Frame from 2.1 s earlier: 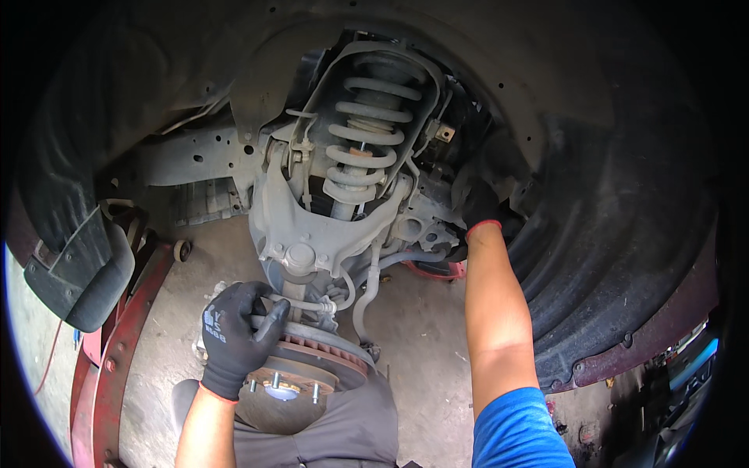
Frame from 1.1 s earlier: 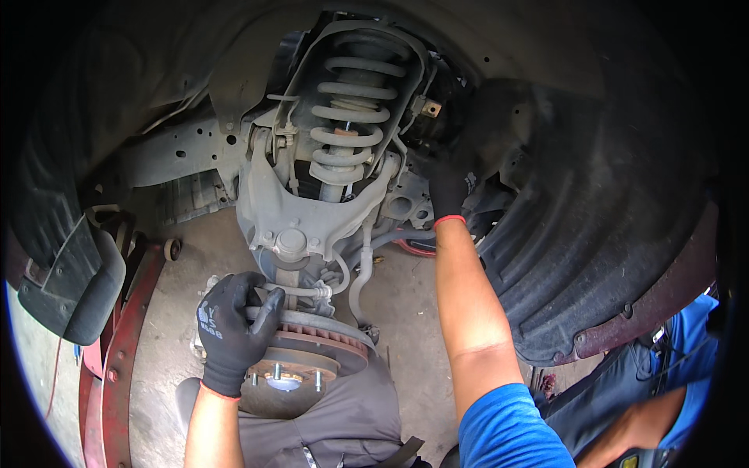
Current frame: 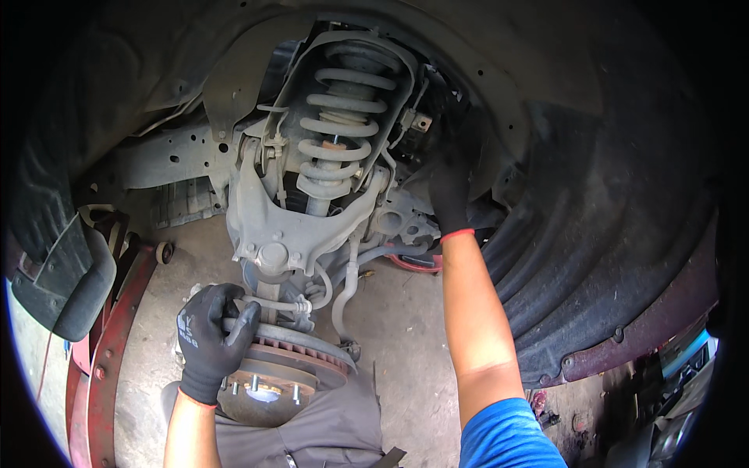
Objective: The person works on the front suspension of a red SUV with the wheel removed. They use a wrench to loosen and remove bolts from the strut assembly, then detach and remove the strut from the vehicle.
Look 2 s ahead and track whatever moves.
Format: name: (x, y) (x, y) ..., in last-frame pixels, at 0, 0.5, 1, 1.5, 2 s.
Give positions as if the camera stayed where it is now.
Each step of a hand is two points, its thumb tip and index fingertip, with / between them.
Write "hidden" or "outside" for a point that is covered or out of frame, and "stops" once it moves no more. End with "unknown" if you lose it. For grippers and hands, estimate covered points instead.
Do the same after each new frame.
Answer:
rubber splash guard flap: (470, 152) (449, 144) (472, 156) (465, 165) (456, 156)
left hand: (253, 308)/(239, 297) (241, 305)/(232, 296) (244, 304)/(234, 293) (234, 301)/(228, 293) (234, 298)/(228, 291)
right hand: (431, 155)/(441, 138) (421, 174)/(440, 164) (434, 154)/(446, 145) (450, 177)/(456, 170) (404, 183)/(403, 182)

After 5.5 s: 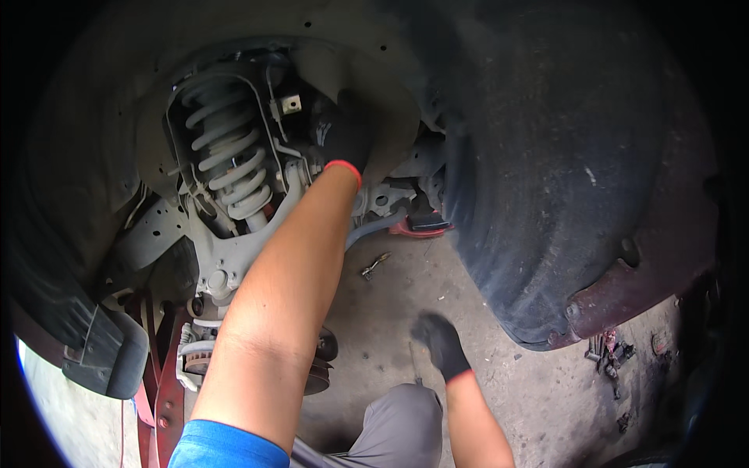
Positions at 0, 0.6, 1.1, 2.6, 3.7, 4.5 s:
rubber splash guard flap: (377, 108) (370, 116) (373, 117) (369, 114) (367, 122) (370, 103)
left hand: (364, 101)/(335, 98) (341, 101)/(343, 85) (338, 78)/(339, 67) (354, 119)/(327, 116) (341, 128)/(335, 126) (334, 203)/(326, 175)
right hand: (419, 314)/(416, 306) outside outside outside outside (451, 449)/(470, 450)

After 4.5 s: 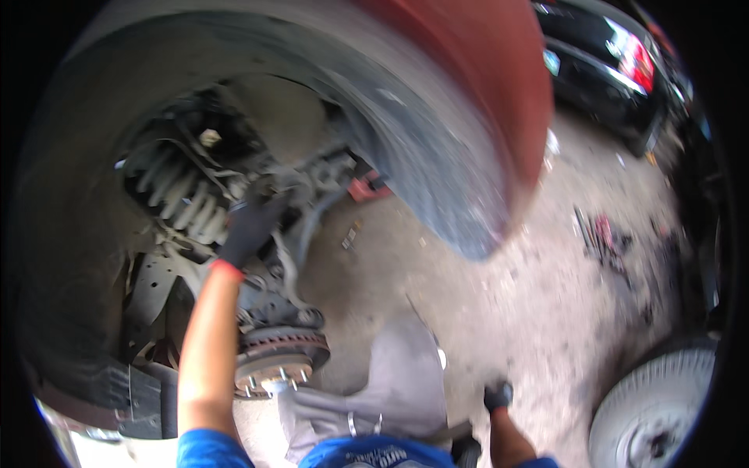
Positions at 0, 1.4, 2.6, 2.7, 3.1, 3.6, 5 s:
round metal oil filter cap wrench: (441, 358) (279, 172) hidden hidden hidden hidden hidden
left hand: (277, 203)/(264, 182) (229, 341)/(222, 353) (228, 348)/(225, 358) (234, 349)/(227, 358) (232, 349)/(226, 358) (238, 350)/(229, 359) (232, 347)/(228, 362)
right hand: (482, 386)/(502, 381) (282, 189)/(285, 151) (218, 117)/(217, 105) stops

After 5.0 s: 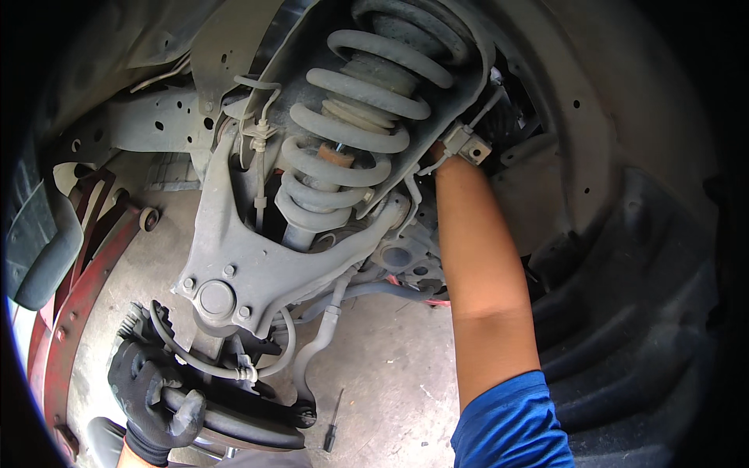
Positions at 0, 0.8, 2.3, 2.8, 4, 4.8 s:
rubber splash guard flap: (529, 197) (529, 197) (519, 204) (506, 199) hidden (554, 197)
round metal oil filter cap wrench: hidden hidden (459, 145) (427, 187) hidden (510, 231)
left hand: (197, 392)/(167, 384) (190, 392)/(164, 384) (187, 355)/(162, 358) (182, 333)/(155, 345) (171, 325)/(146, 339) (187, 336)/(158, 349)

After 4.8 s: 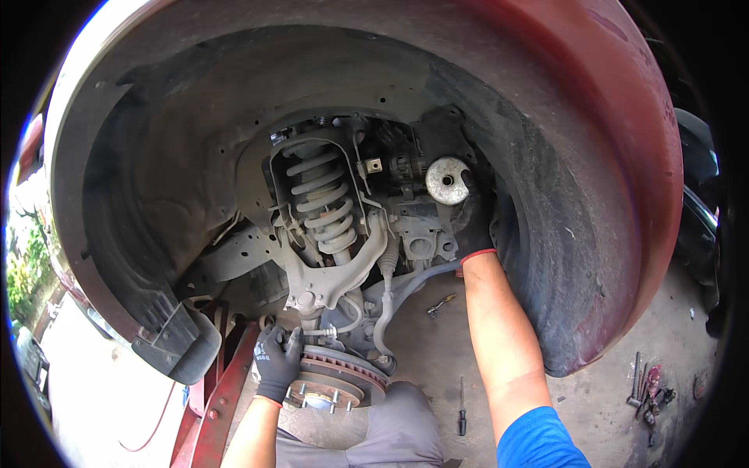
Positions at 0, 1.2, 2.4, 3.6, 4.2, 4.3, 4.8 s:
rubber splash guard flap: (454, 138) (458, 157) (426, 174) (426, 174) (426, 174) (426, 174) hidden
round metal oil filter cap wrench: (448, 180) (443, 186) (463, 412) hidden hidden hidden hidden
left hand: (298, 331)/(283, 346) (296, 331)/(282, 348) (300, 328)/(281, 342) (258, 389)/(280, 396) (246, 402)/(266, 403) (249, 399)/(266, 406) (213, 399)/(230, 418)
right hand: (465, 173)/(470, 159) (465, 184)/(467, 169) (456, 413)/(462, 415) (265, 395)/(259, 361) (257, 433)/(258, 421) (253, 434)/(254, 422) (238, 447)/(227, 427)

